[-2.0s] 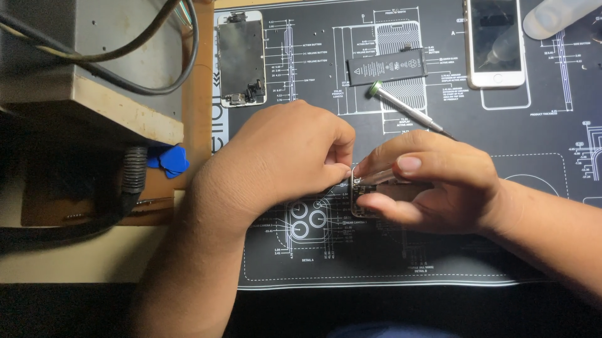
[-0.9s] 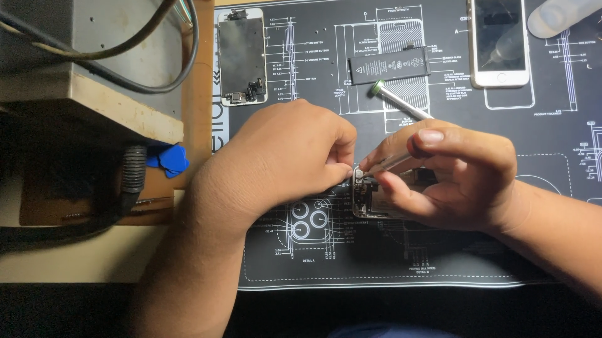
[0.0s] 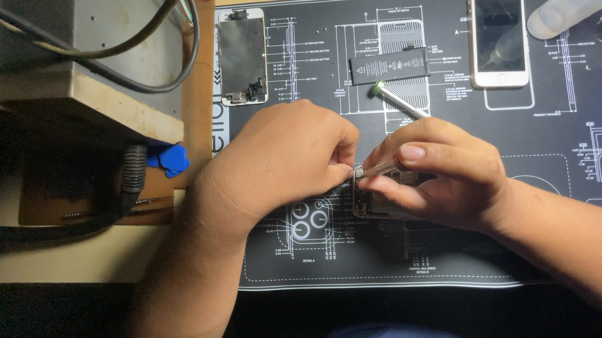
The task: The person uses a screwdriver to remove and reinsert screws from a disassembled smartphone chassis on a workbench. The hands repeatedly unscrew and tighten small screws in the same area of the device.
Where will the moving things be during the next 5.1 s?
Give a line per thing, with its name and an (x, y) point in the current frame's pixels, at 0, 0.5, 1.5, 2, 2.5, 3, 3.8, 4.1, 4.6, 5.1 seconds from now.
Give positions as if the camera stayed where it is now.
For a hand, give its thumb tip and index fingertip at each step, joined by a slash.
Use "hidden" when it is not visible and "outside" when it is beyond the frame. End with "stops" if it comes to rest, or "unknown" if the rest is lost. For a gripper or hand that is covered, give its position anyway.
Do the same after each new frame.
silver precision screwdriver with red cap: (382, 168) (382, 179) (379, 183) (383, 169) (417, 140) (399, 147) (416, 152) (395, 172) (390, 172) (382, 176)
left hand: (335, 164)/(335, 175) (340, 167)/(336, 173) (345, 170)/(335, 174) (333, 164)/(333, 175) (334, 172)/(336, 172) (334, 171)/(338, 172) (338, 175)/(342, 168) (350, 171)/(340, 171) (347, 170)/(339, 170) (345, 169)/(339, 171)
right hand: (369, 187)/(408, 149) (373, 199)/(404, 173) (386, 194)/(394, 177) (385, 181)/(403, 153) (413, 149)/(479, 119) (397, 156)/(453, 121) (406, 165)/(471, 127) (387, 190)/(430, 149) (388, 187)/(421, 153) (378, 192)/(407, 159)

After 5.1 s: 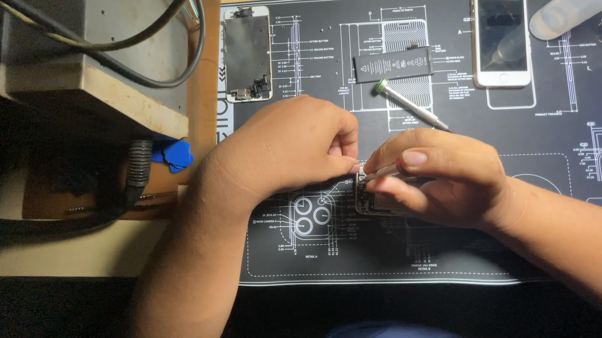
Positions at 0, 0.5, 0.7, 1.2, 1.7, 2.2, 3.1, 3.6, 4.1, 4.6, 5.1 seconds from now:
silver precision screwdriver with red cap: (386, 172) (388, 170) (389, 165) (428, 128) (426, 115) (427, 116) (422, 117) (432, 111) (421, 94) (422, 93) (427, 104)
left hand: (348, 165)/(342, 168) (352, 168)/(340, 167) (352, 169)/(340, 167) (352, 166)/(364, 165) (366, 174)/(364, 164) (360, 161)/(369, 169) (361, 167)/(364, 168) (365, 170)/(364, 167) (355, 173)/(351, 169) stops
right hand: (381, 188)/(410, 154) (389, 185)/(416, 153) (386, 181)/(416, 143) (410, 141)/(488, 97) (405, 124)/(482, 70) (404, 126)/(483, 73) (406, 128)/(475, 76) (409, 123)/(487, 72) (403, 108)/(461, 54) (402, 106)/(459, 52) (408, 115)/(478, 62)

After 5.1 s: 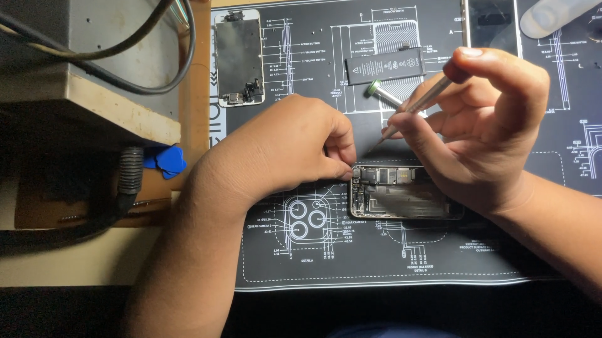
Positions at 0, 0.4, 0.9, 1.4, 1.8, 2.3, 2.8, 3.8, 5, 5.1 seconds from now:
silver precision screwdriver with red cap: (417, 107) (418, 81) (416, 80) (430, 109) (387, 173) (381, 173) (376, 176) (376, 189) stops
right hand: (399, 118)/(466, 65) (409, 89)/(458, 29) (408, 86)/(460, 27) (428, 119)/(490, 68) (385, 185)/(422, 153) (379, 186)/(411, 156) (372, 192)/(400, 161) (390, 201)/(395, 181) (383, 197)/(395, 180) (376, 197)/(394, 180)

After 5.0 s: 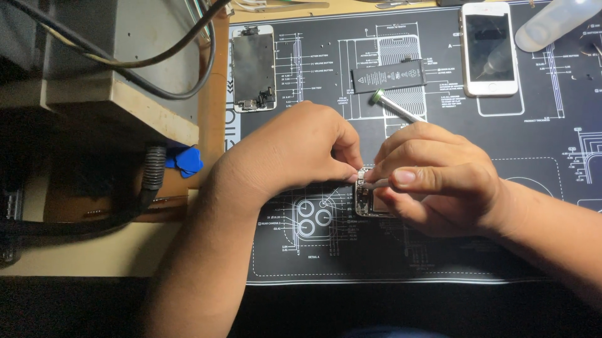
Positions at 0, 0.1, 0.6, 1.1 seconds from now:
right hand: (384, 194)/(394, 174) (378, 194)/(392, 175) (388, 182)/(401, 157) (391, 183)/(408, 158)

